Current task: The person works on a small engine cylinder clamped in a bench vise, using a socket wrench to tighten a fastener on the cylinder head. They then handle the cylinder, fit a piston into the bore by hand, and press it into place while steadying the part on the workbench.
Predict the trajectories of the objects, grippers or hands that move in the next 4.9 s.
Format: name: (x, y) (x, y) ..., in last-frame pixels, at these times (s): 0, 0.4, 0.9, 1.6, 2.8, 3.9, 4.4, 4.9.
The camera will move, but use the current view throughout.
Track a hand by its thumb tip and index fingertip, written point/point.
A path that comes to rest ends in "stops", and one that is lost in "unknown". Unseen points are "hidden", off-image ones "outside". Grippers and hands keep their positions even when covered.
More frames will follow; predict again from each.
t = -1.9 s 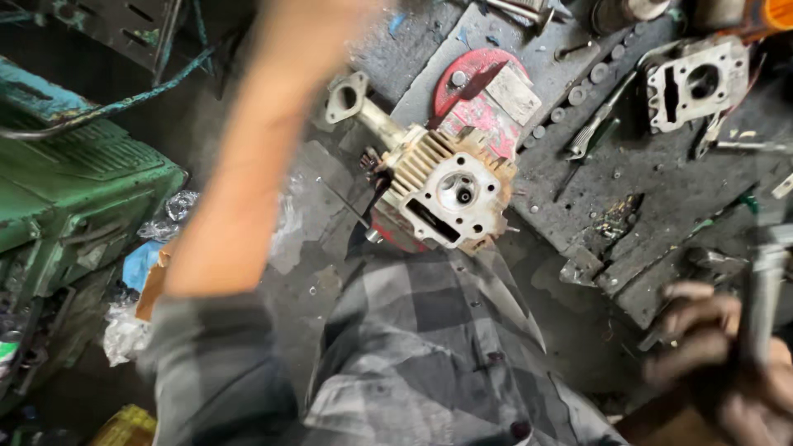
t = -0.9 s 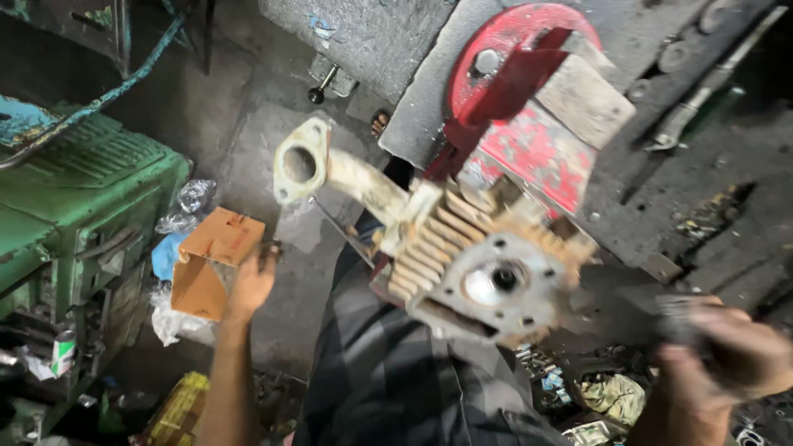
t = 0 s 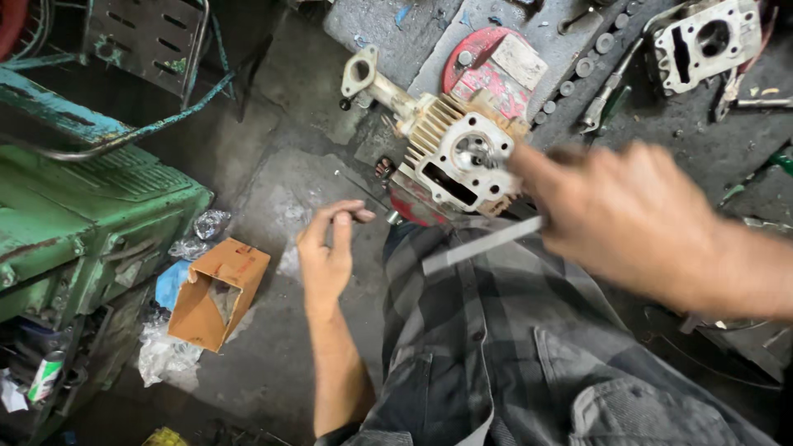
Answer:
steel valve seat cutter (socket-like tool): (508, 167) (499, 167) (480, 153) (502, 168) (787, 230) hidden (697, 166) (640, 173)
thin steel handle rod: (489, 243) (481, 267) (486, 239) (526, 212) hidden hidden (756, 273) (679, 288)
left hand: (348, 209)/(359, 201) (378, 267)/(379, 242) (494, 310)/(504, 265) (532, 231)/(493, 244) outside (292, 209)/(285, 203) (473, 218)/(468, 163) (451, 135)/(488, 88)
right hand: (567, 201)/(533, 153) (534, 193)/(522, 171) (513, 213)/(479, 164) (598, 205)/(541, 158) (789, 301)/(770, 259) (678, 234)/(663, 246) (676, 214)/(722, 190) (612, 209)/(656, 178)

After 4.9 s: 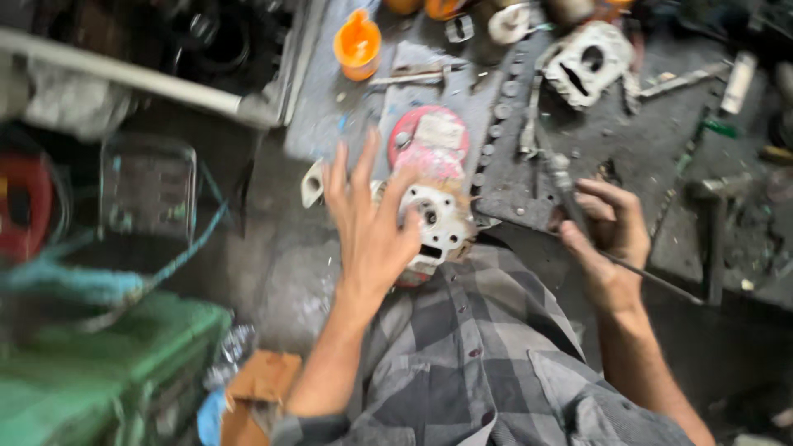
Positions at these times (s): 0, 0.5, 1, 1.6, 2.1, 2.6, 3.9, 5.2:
steel valve seat cutter (socket-like tool): (565, 188) (493, 240) (597, 192) (779, 52) (788, 12) stops
thin steel handle rod: (644, 275) (609, 330) (769, 299) (730, 49) (769, 10) stops
left hand: (400, 208)/(409, 168) (539, 276)/(548, 247) (597, 214)/(588, 200) (643, 240)/(640, 214) (611, 254)/(609, 230) (638, 239)/(636, 216) (336, 290)/(332, 286) (480, 211)/(477, 177)
right hand: (561, 222)/(583, 186) (604, 307)/(658, 251) outside outside/(774, 14) (754, 109)/(725, 102) (780, 188)/(763, 182) (451, 237)/(446, 207) (506, 207)/(500, 191)

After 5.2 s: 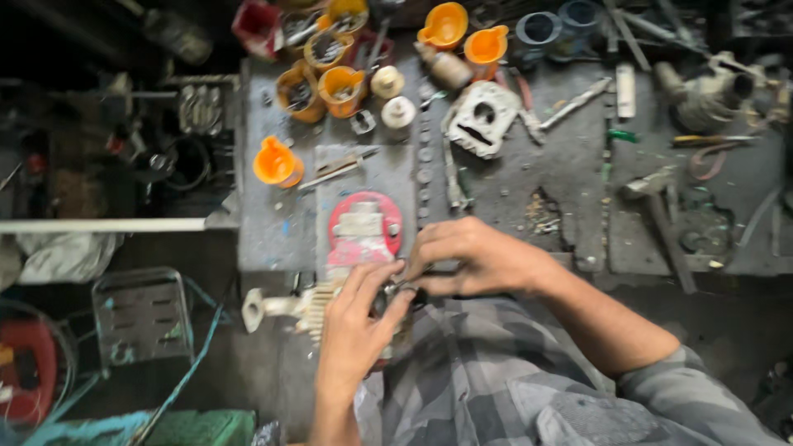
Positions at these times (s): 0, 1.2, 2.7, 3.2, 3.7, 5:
small engine valve: (394, 287) (415, 335) (446, 270) (444, 273) (431, 269) (459, 275)
blue tin of dark paste: (579, 27) (562, 69) stops
left hand: (408, 294)/(396, 265) (446, 336)/(441, 325) (465, 301)/(453, 301) (450, 302)/(455, 318) (443, 294)/(435, 312) (480, 307)/(449, 312)
right hand: (425, 289)/(413, 277) (553, 95)/(570, 19) (554, 201)/(457, 213) (522, 272)/(444, 235) (477, 301)/(445, 248) (484, 309)/(460, 231)

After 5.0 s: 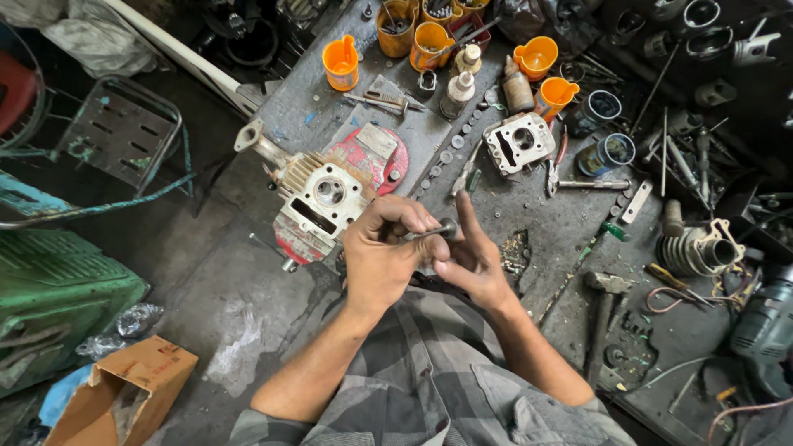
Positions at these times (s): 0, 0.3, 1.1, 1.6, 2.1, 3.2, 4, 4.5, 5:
small engine valve: (432, 232) (414, 230) (358, 168) (349, 183) (352, 198) (326, 194) (316, 197) hidden hidden
left hand: (441, 239)/(415, 227) (424, 234)/(393, 226) (334, 305)/(329, 304) (310, 301)/(309, 307) (312, 288)/(316, 292) (296, 192)/(292, 171) (279, 191)/(294, 178) (279, 194)/(292, 180) (259, 192)/(276, 177)
right hand: (434, 270)/(457, 196) (416, 284)/(424, 231) (346, 179)/(348, 159) (348, 183)/(346, 178) (363, 215)/(348, 205) (394, 228)/(392, 217) (327, 236)/(315, 205) (316, 242)/(307, 197) (297, 235)/(290, 195)

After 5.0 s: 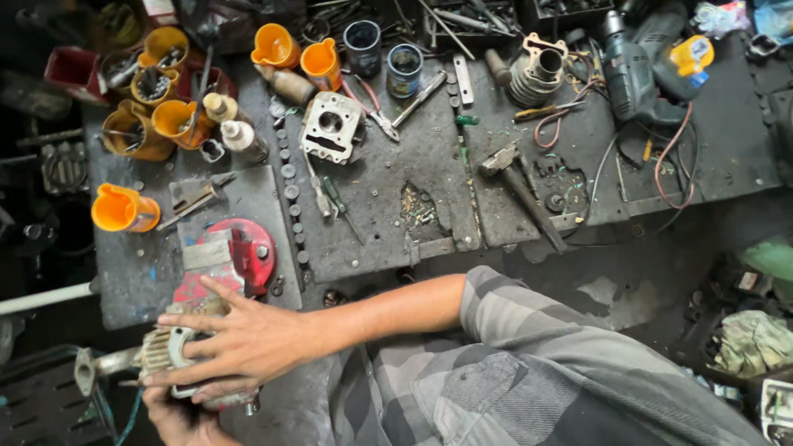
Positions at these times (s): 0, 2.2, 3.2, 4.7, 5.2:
left hand: (161, 377)/(168, 344) (267, 276)/(200, 296) (363, 301)/(342, 272) (428, 168)/(426, 164) (430, 162)/(428, 168)
right hand: (203, 402)/(153, 389) (536, 17)/outside (400, 70)/(392, 53) (486, 133)/(419, 127) (471, 175)/(420, 140)

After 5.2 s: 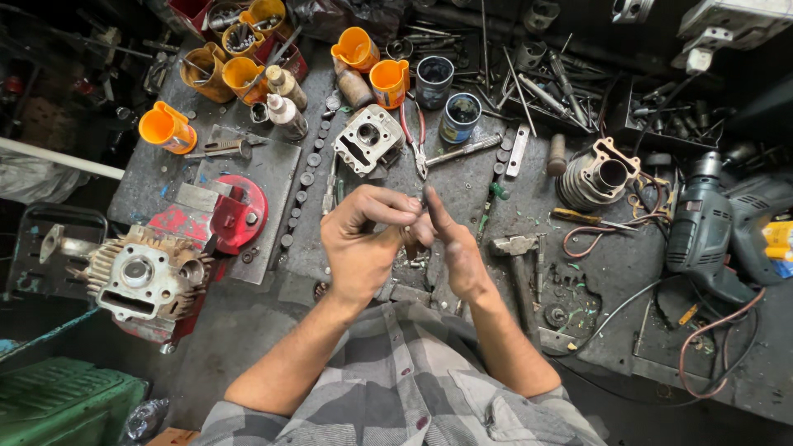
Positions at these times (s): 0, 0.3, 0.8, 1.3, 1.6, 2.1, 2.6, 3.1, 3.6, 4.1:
small engine valve: (415, 211) (410, 212) (424, 231) (412, 228) (432, 236) (414, 232) (320, 245) (195, 299) (175, 257) (162, 271)
left hand: (411, 215)/(404, 220) (411, 215)/(391, 217) (426, 235)/(401, 232) (416, 231)/(396, 228) (433, 237)/(412, 233) (414, 235)/(395, 229) (326, 257)/(305, 262) (185, 349)/(185, 343) (94, 337)/(63, 348) (69, 306)/(38, 311)
right hand: (458, 246)/(433, 189) (426, 257)/(427, 195) (460, 254)/(436, 189) (431, 267)/(439, 208) (475, 274)/(458, 195) (433, 274)/(442, 223) (371, 278)/(365, 252) (219, 293)/(223, 273) (186, 261)/(169, 243) (196, 266)/(150, 270)

